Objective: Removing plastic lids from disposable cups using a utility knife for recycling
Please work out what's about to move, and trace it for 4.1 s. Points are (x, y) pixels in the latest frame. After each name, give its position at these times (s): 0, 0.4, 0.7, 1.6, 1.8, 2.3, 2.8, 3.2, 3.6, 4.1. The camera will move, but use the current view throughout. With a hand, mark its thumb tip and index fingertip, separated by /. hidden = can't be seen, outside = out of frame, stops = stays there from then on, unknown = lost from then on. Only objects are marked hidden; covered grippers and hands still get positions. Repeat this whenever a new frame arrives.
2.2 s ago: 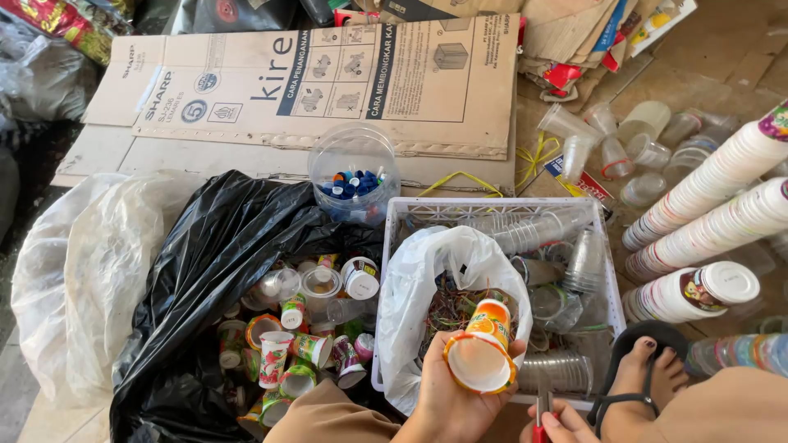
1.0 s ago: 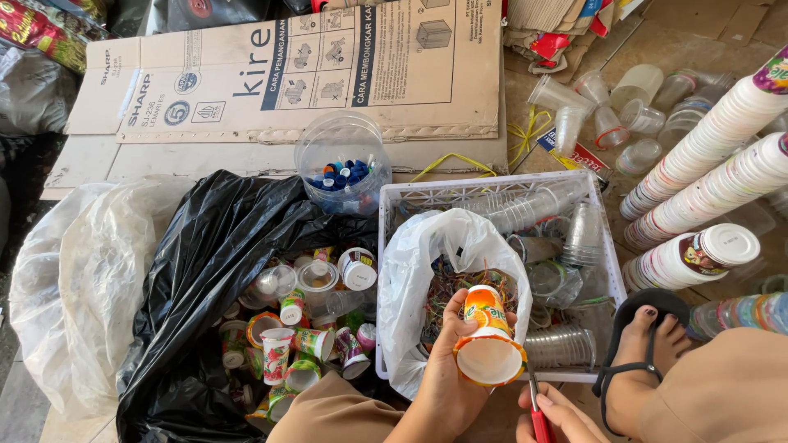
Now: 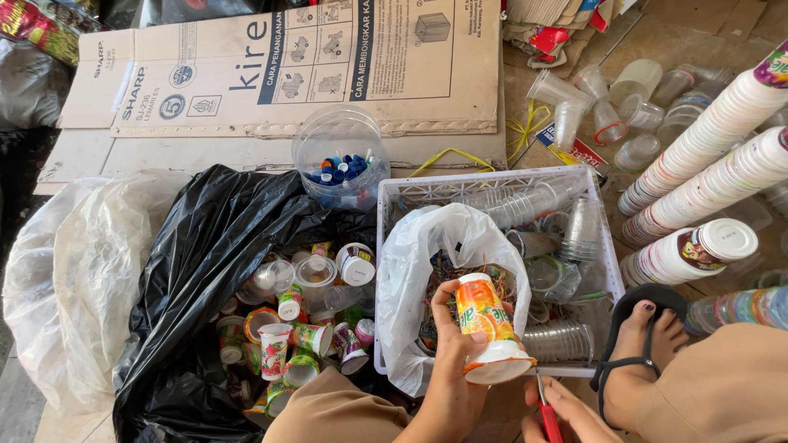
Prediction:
orange printed plastic cup: (489, 329) (490, 333) (487, 331) (489, 332) (486, 329) (485, 328) (487, 327) (478, 324) (468, 319) (479, 325)
left hand: (480, 345)/(459, 282) (480, 355)/(455, 285) (481, 356)/(456, 285) (485, 366)/(463, 282) (481, 361)/(459, 280) (485, 358)/(460, 281) (490, 356)/(464, 281) (466, 344)/(457, 274) (454, 336)/(445, 270) (476, 346)/(466, 276)
right hand: (552, 389)/(530, 405) (555, 399)/(535, 409) (556, 400)/(535, 408) (561, 424)/(546, 418) (559, 425)/(543, 424) (552, 418)/(538, 412) (552, 409)/(536, 409) (550, 409)/(536, 411) (555, 413)/(541, 414) (546, 420)/(532, 413)

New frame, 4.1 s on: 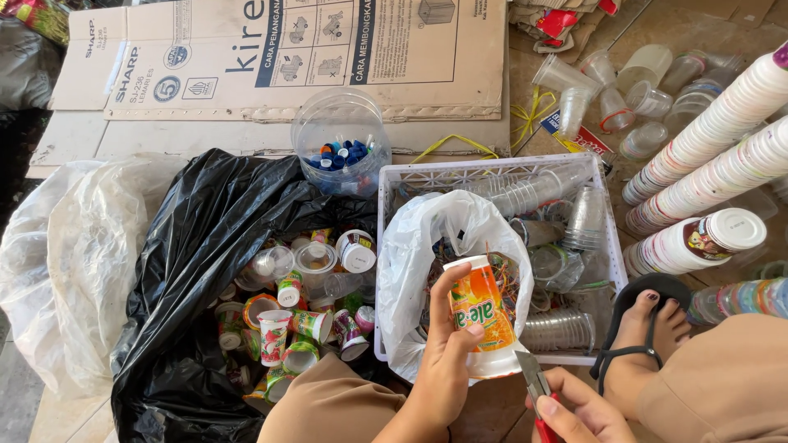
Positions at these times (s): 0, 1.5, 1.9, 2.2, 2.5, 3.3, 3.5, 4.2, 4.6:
left hand: (477, 337)/(467, 267) (493, 325)/(438, 264) (496, 327)/(452, 257) (498, 327)/(451, 256) (489, 326)/(440, 260) (491, 324)/(450, 262) (496, 324)/(454, 263) (484, 314)/(452, 266) (481, 312)/(443, 269)
right hand: (545, 409)/(532, 402) (556, 394)/(539, 398) (552, 394)/(534, 398) (546, 399)/(531, 403) (540, 400)/(526, 399) (545, 403)/(532, 404) (541, 400)/(528, 402) (547, 385)/(530, 388) (542, 385)/(525, 389)

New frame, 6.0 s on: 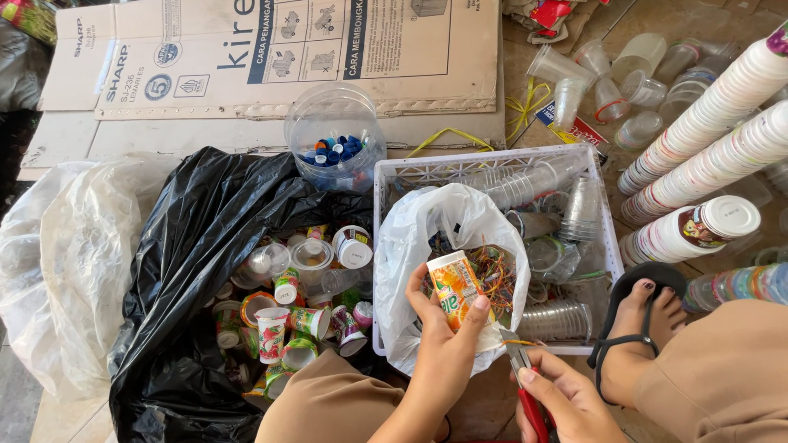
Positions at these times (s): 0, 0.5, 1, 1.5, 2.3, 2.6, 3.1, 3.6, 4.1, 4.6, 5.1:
orange printed plastic cup: (463, 299) (449, 291) (453, 293) (484, 315) (452, 299) (452, 305) (491, 325) (490, 323) (422, 293) (413, 282) (420, 285)
red utility knife: (526, 388) (519, 389) (541, 381) (556, 371) (545, 373) (560, 384) (556, 389) (547, 387) (543, 362) (544, 355) (545, 354)
left hand: (479, 304)/(426, 266) (462, 293)/(405, 262) (444, 297)/(423, 267) (508, 345)/(446, 290) (415, 282)/(450, 271) (418, 284)/(455, 274) (454, 308)/(503, 308) (450, 308)/(492, 302) (386, 284)/(414, 266) (379, 273)/(403, 255) (389, 273)/(418, 252)
right hand: (528, 378)/(512, 380) (521, 382)/(506, 384) (553, 366)/(527, 367) (535, 373)/(524, 357) (523, 357)/(522, 316) (532, 375)/(527, 349) (521, 390)/(525, 375) (520, 388)/(516, 387) (527, 328)/(516, 326) (532, 315)/(525, 317) (527, 320)/(525, 303)

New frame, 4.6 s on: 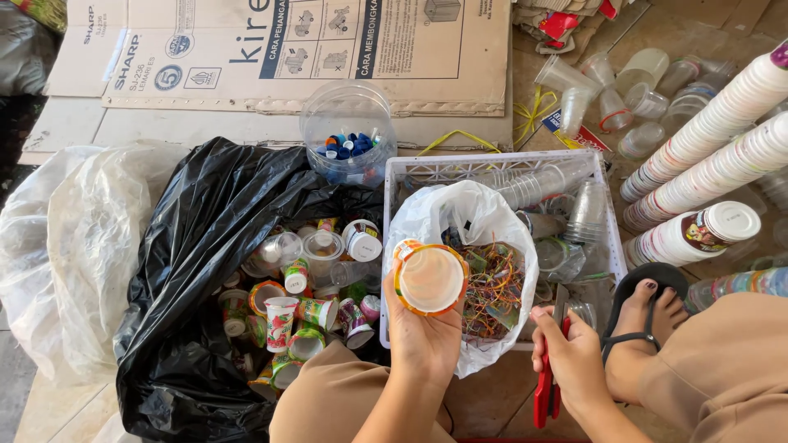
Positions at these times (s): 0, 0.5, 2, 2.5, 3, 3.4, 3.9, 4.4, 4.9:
orange printed plastic cup: (428, 276) (436, 279) (506, 304) (500, 327) (514, 336) (515, 336) (530, 327) (539, 346) (531, 343)
red utility knife: (552, 354) (554, 353) (610, 390) (616, 368) (610, 383) (620, 400) (634, 379) (647, 376) (636, 384)
left hand: (396, 266)/(419, 250) (406, 266)/(434, 247) (511, 329)/(456, 241) (534, 357)/(466, 291) (536, 392)/(483, 303) (528, 384)/(487, 297) (507, 303)/(504, 279) (518, 303)/(510, 284) (514, 303)/(511, 283)
right hand: (540, 315)/(533, 316) (536, 318)/(534, 303) (619, 384)/(575, 357) (623, 377)/(587, 339) (587, 395)/(594, 348) (592, 407)/(610, 364) (661, 357)/(602, 344) (605, 386)/(604, 368) (595, 392)/(592, 359)

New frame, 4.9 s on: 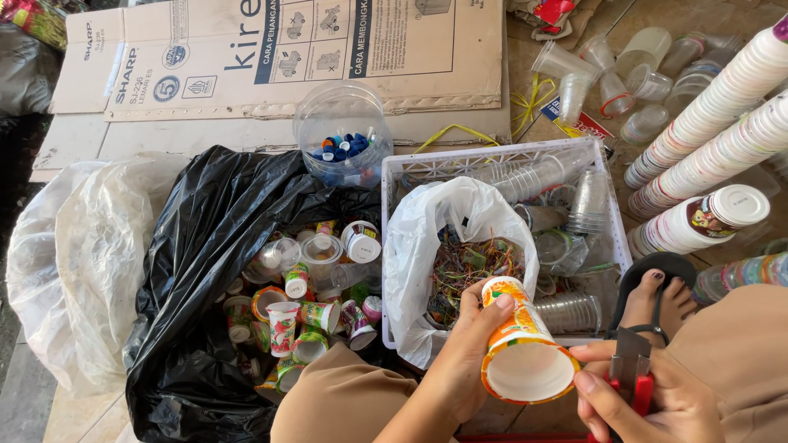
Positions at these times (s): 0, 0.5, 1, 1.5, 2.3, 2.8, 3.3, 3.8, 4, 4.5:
orange printed plastic cup: (522, 342) (519, 347) (557, 344) (519, 366) (555, 386) (561, 389) (555, 386) (551, 387) (554, 386) (536, 378)
red utility knife: (629, 381) (619, 372) (638, 363) (617, 388) (619, 393) (625, 398) (618, 399) (612, 403) (615, 402) (589, 412)
left hand: (502, 302)/(501, 282) (499, 298)/(501, 283) (496, 322)/(513, 272) (527, 369)/(520, 294) (548, 433)/(555, 318) (554, 430)/(559, 325) outside/(558, 321) outside/(551, 321) outside/(552, 320) (546, 424)/(535, 317)
right hand: (587, 391)/(584, 357) (618, 379)/(595, 349) (609, 361)/(602, 348) (630, 354)/(601, 360) (631, 392)/(599, 380) (634, 398)/(608, 381) (627, 399)/(600, 385) (618, 403)/(592, 391) (625, 399)/(597, 380) (583, 415)/(566, 415)

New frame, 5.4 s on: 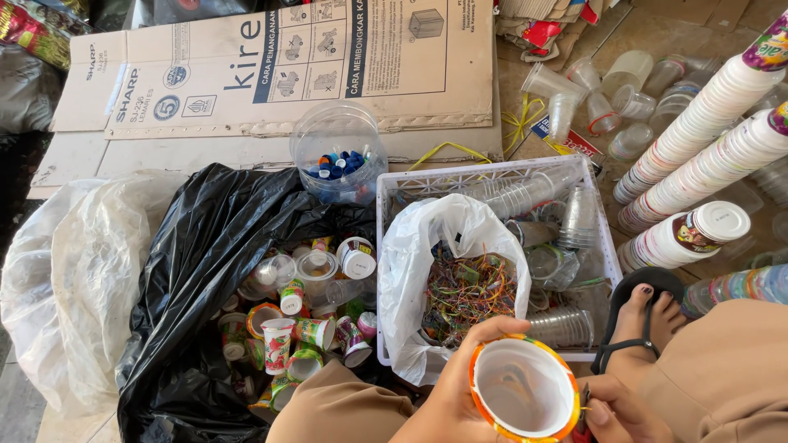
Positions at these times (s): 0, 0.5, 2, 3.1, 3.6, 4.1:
orange printed plastic cup: (523, 389) (529, 382) (530, 381) (510, 382) (518, 391) outside
left hand: (535, 434)/(519, 327) (540, 439)/(520, 319) outside/(518, 321) (534, 418)/(492, 322) (510, 398)/(519, 340) (454, 322)/(469, 291)
right hand: (596, 407)/(569, 395) (599, 399)/(573, 391) (605, 398)/(576, 389) (573, 353)/(563, 359) (567, 356)/(537, 348) (635, 298)/(654, 305)

